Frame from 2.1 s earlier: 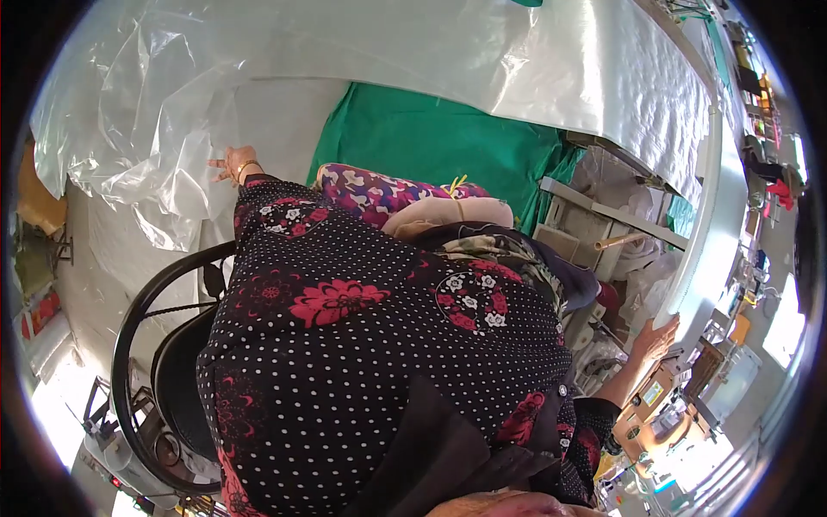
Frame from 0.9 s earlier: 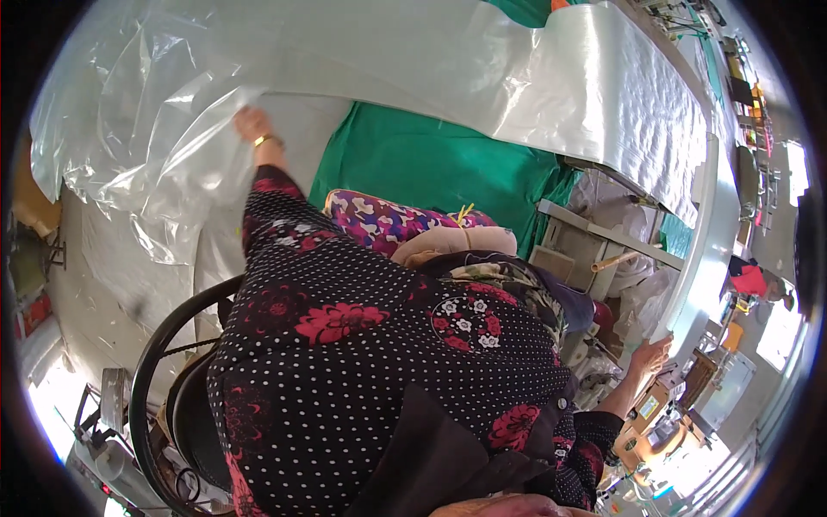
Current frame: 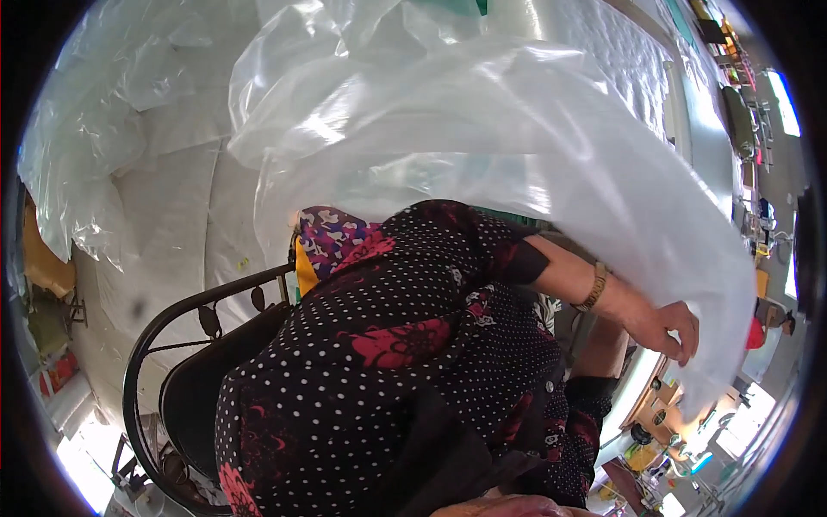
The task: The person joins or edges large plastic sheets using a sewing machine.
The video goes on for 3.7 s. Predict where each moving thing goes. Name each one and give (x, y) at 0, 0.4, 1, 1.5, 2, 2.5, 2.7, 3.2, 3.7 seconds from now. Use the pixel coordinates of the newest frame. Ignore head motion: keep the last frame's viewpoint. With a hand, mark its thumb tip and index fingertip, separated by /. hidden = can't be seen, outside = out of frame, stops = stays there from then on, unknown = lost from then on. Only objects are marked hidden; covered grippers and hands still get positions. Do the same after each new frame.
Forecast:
clear plastic sheet: (504, 123) (555, 170) (519, 191) (464, 182) (432, 126) (427, 122) (435, 133) (517, 152) (532, 148)
left hand: (679, 346)/(685, 342) (550, 241)/(568, 237) (367, 81)/(361, 56) outside unknown
right hand: (607, 349)/(632, 343) (632, 235)/(652, 226) (617, 287)/(637, 283) (603, 324)/(618, 322) (587, 322)/(598, 319) (587, 317)/(595, 309) (597, 295)/(602, 288) (561, 224)/(554, 218) (559, 221)/(563, 208)

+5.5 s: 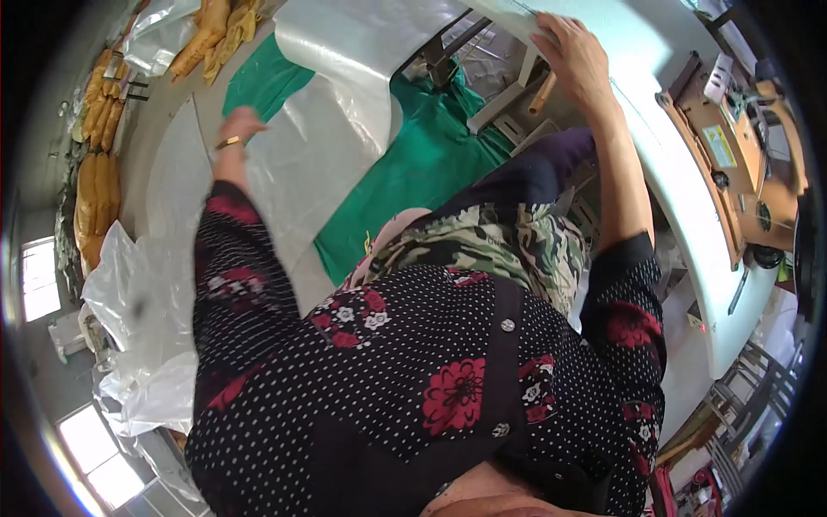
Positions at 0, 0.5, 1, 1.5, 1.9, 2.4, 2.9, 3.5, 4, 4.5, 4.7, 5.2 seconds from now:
translucent woven plastic sheet: (355, 32) (355, 32) (355, 32) (359, 28) (369, 21) (390, 6) (465, 100) (585, 143) (650, 256) (572, 234) (586, 242) (623, 276)
left hand: (262, 129)/(251, 122) (397, 68)/(385, 56) (393, 60)/(393, 62) (353, 46)/(350, 46) (372, 47)/(363, 40) (378, 41)/(380, 42) (429, 244)/(426, 243) (466, 192)/(496, 154) (410, 192)/(438, 200) (421, 352)/(597, 365) (508, 446)/(591, 439) (553, 176)/(534, 179)
right hand: (538, 35)/(540, 20) (584, 93)/(589, 82) (605, 92)/(606, 88) (600, 99)/(601, 90) (602, 106)/(605, 94) (558, 110)/(564, 98) (533, 109)/(527, 111) (496, 176)/(490, 172) (609, 190)/(626, 174) (538, 240)/(550, 225) (531, 244)/(554, 212) (529, 244)/(542, 211)

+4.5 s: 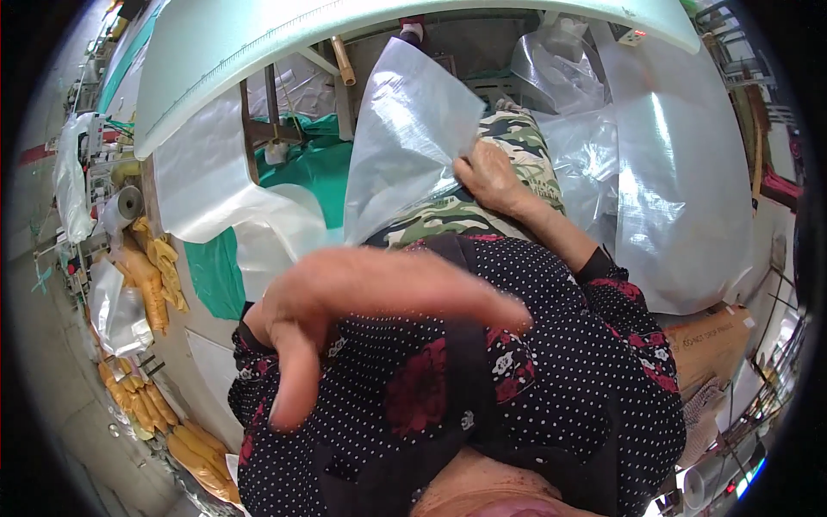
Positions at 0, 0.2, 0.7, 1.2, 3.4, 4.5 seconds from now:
translucent woven plastic sheet: (394, 155) (387, 159) (387, 171) (391, 182) (351, 154) (296, 209)
left hand: (263, 420)/(482, 291) (288, 497)/(579, 398) (390, 112)/(386, 131) (387, 117)/(401, 136) (403, 202)/(383, 191) (138, 62)/(146, 51)
right hand: (462, 162)/(461, 138) (460, 172)/(443, 128) (457, 174)/(428, 141) unknown

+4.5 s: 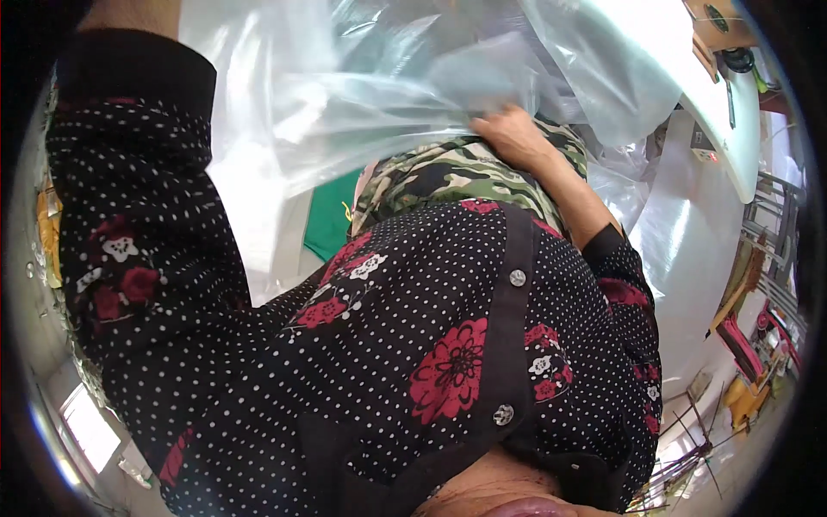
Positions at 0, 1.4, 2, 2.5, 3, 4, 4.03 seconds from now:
translucent woven plastic sheet: (388, 90) (379, 119) (416, 80) (393, 86) (388, 35) (396, 95) (395, 95)
right hand: (491, 139)/(484, 132) (620, 143)/(614, 134) (698, 160)/(694, 153) (718, 191)/(715, 191) (418, 180)/(405, 175) (549, 95)/(542, 60) (541, 102)/(534, 68)

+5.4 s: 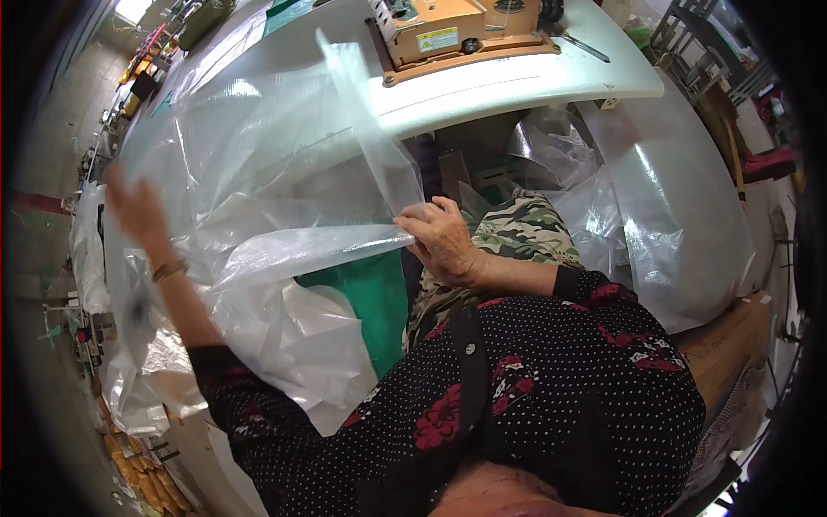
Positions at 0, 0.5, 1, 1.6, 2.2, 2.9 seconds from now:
clear plastic sheet: (591, 220) (591, 220) (591, 220) (591, 220) (615, 213) (635, 176)
translucent woven plastic sheet: (265, 207) (341, 227) (339, 196) (344, 201) (339, 209) (322, 221)
left hand: (140, 175)/(119, 162) (264, 152)/(254, 136) (281, 137)/(274, 124) (287, 134)/(278, 123) (285, 139)/(274, 129) (251, 155)/(233, 149)
right hand: (410, 244)/(396, 226) (470, 242)/(451, 238) (464, 237)/(444, 220) (546, 208)/(542, 198) (566, 197)/(565, 189) (686, 68)/(699, 52)

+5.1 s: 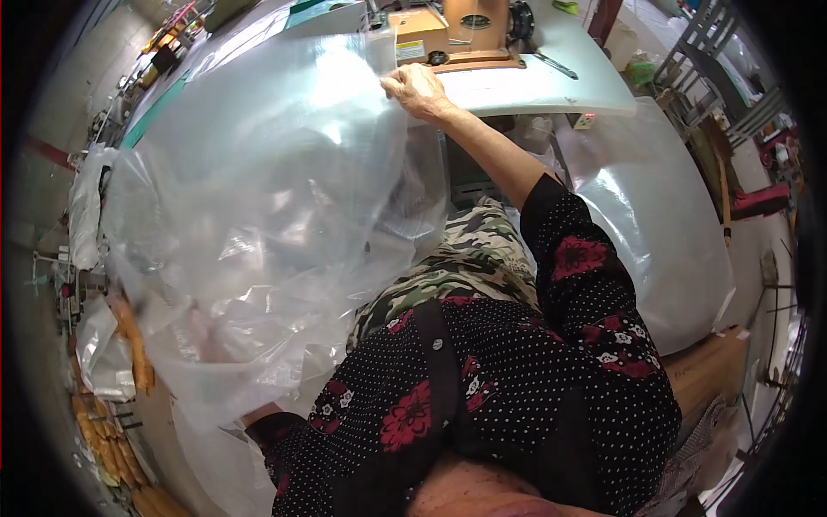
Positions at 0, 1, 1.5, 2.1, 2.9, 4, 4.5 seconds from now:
clear plastic sheet: (265, 213) (294, 213) (293, 212) (276, 230) (269, 239) (286, 188) (294, 168)
translucent woven plastic sheet: (317, 239) (349, 212) (351, 205) (340, 232) (321, 252) (303, 230) (309, 211)
left hand: (198, 296)/(200, 282) (373, 94)/(371, 80) (378, 102)/(372, 101) (374, 91)/(360, 94) (360, 86)/(342, 94) (328, 21)/(309, 32) (324, 1)/(320, 15)
right hand: (374, 86)/(387, 96) (382, 134)/(395, 130) (402, 101)/(415, 92) (390, 90)/(387, 103) (378, 91)/(384, 104) (358, 149)/(360, 169) (385, 128)/(393, 130)

